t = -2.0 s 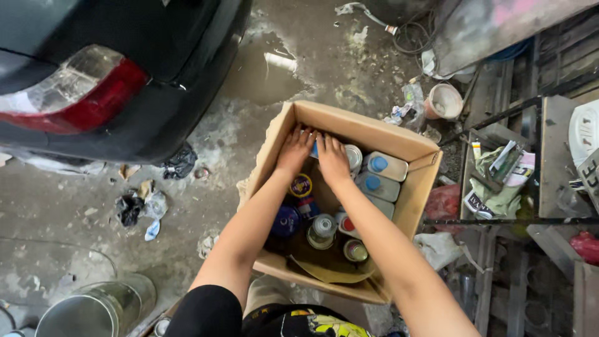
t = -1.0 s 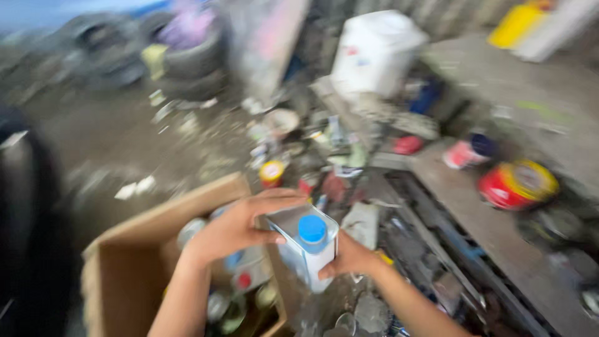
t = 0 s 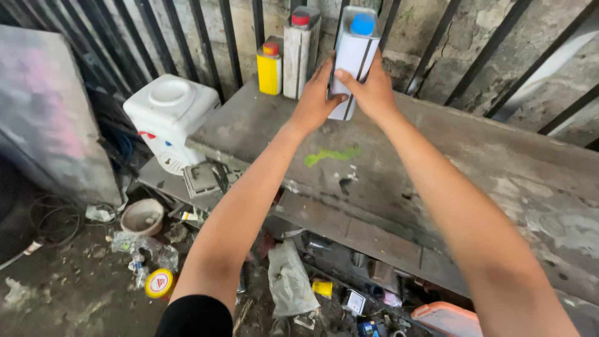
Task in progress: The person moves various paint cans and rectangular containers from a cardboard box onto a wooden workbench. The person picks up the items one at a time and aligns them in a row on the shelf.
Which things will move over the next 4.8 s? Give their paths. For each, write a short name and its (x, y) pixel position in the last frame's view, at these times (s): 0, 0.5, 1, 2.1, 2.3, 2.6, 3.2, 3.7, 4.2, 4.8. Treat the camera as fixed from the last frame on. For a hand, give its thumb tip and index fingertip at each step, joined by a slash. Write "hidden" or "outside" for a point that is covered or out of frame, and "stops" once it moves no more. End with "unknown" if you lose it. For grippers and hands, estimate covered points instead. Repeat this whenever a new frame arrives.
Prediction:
white rectangular can with blue cap: (354, 61) (340, 47) (330, 42) (329, 55) stops
left hand: (346, 97)/(332, 51) (324, 71)/(318, 48) (322, 74)/(314, 60) (253, 227)/(245, 215) (205, 326)/(198, 313) outside outside outside outside outside
right hand: (338, 71)/(366, 40) (330, 63)/(357, 40) (325, 67)/(354, 41) (258, 239)/(263, 204) (203, 328)/(200, 292) outside outside outside outside outside

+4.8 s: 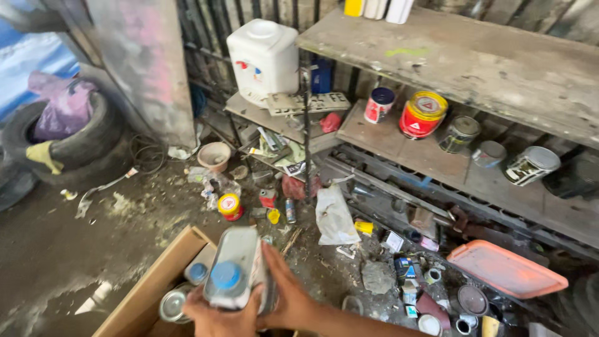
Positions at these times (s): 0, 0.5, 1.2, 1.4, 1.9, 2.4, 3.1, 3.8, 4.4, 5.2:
white rectangular can with blue cap: (236, 271) (439, 123) outside outside (437, 5) (439, 4) outside stops
white rectangular can with blue cap: (214, 285) (214, 285) (214, 285) (214, 285) (214, 285) (214, 285) (214, 285) (214, 285) (216, 267) (198, 291)
left hand: (263, 284)/(206, 279) (434, 156)/(408, 120) (463, 0)/outside (447, 3)/outside (383, 26)/(373, 22) (379, 21)/(370, 21) (409, 24)/(404, 2) (279, 207)/(256, 199) (217, 295)/(197, 286) (199, 304)/(174, 295)
right hand: (255, 324)/(268, 245) (421, 168)/(452, 103) (447, 20)/outside (438, 20)/outside (422, 24)/outside (423, 24)/outside (424, 27)/(443, 2) (275, 202)/(259, 185) (224, 280)/(212, 267) (221, 284)/(195, 269)

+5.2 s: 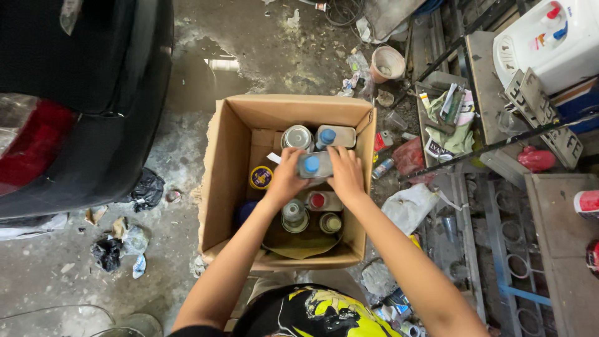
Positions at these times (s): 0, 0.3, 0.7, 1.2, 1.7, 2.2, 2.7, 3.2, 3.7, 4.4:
white rectangular can with blue cap: (316, 166) (328, 168) (474, 204) outside outside outside outside outside outside outside
left hand: (310, 179)/(305, 151) (321, 184)/(307, 144) (419, 232)/(428, 174) outside outside outside outside outside outside outside
right hand: (330, 179)/(331, 148) (331, 186)/(350, 148) (469, 210)/(484, 167) outside outside outside outside outside outside outside

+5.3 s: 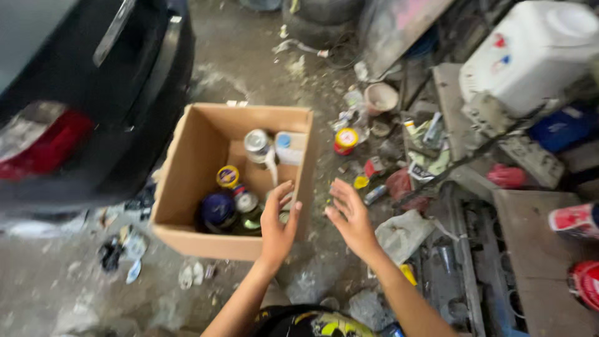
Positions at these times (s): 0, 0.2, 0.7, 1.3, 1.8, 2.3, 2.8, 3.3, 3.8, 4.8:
white rectangular can with blue cap: (291, 147) (291, 147) (287, 145) (277, 153) (251, 121) (276, 139) (403, 222) outside outside outside
left hand: (298, 202)/(289, 182) (260, 198)/(252, 181) (267, 160)/(264, 143) (270, 165)/(268, 135) (256, 148)/(244, 128) (253, 160)/(254, 130) (365, 245)/(387, 187) outside outside outside
right hand: (328, 210)/(337, 182) (291, 193)/(300, 168) (290, 149)/(288, 135) (286, 153)/(287, 148) (258, 133)/(277, 106) (270, 178)/(292, 162) (381, 268)/(405, 241) outside outside outside

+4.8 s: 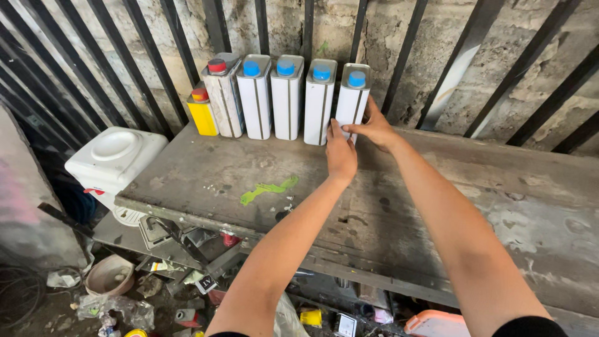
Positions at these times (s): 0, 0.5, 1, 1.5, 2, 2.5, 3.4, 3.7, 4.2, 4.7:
white rectangular can with blue cap: (352, 103) (339, 112) hidden hidden hidden hidden hidden hidden hidden hidden
left hand: (350, 138)/(332, 118) (361, 184)/(348, 158) outside outside outside outside outside outside outside outside
right hand: (347, 129)/(361, 91) (363, 154)/(379, 122) outside outside outside outside outside outside outside outside

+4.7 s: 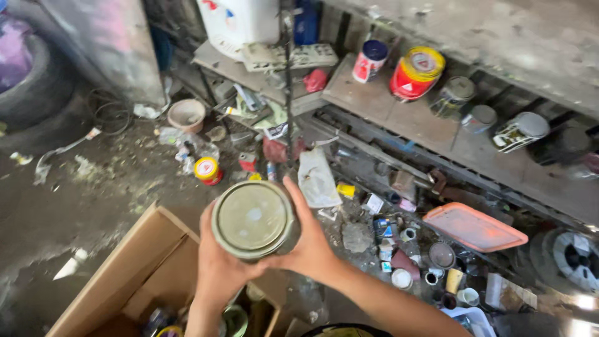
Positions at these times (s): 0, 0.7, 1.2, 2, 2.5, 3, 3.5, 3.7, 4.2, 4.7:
dark olive round paint can: (254, 221) (368, 98) (365, 82) (360, 80) (367, 106) stops
Kansai paint can with dark blue lid: outside outside outside outside outside outside outside outside outside (232, 286)
left hand: (275, 258)/(217, 199) (361, 120)/(351, 86) (360, 98)/(354, 70) (354, 95)/(350, 65) (336, 146)/(324, 136) (298, 250)/(284, 236) outside outside/(216, 334) outside (264, 307)/(193, 243)
right hand: (262, 266)/(288, 182) (360, 117)/(376, 97) (359, 93)/(374, 74) (352, 89)/(374, 74) (347, 149)/(359, 137) (297, 235)/(290, 215) outside/(212, 335) outside/(228, 333) outside/(189, 336) (281, 284)/(271, 241)

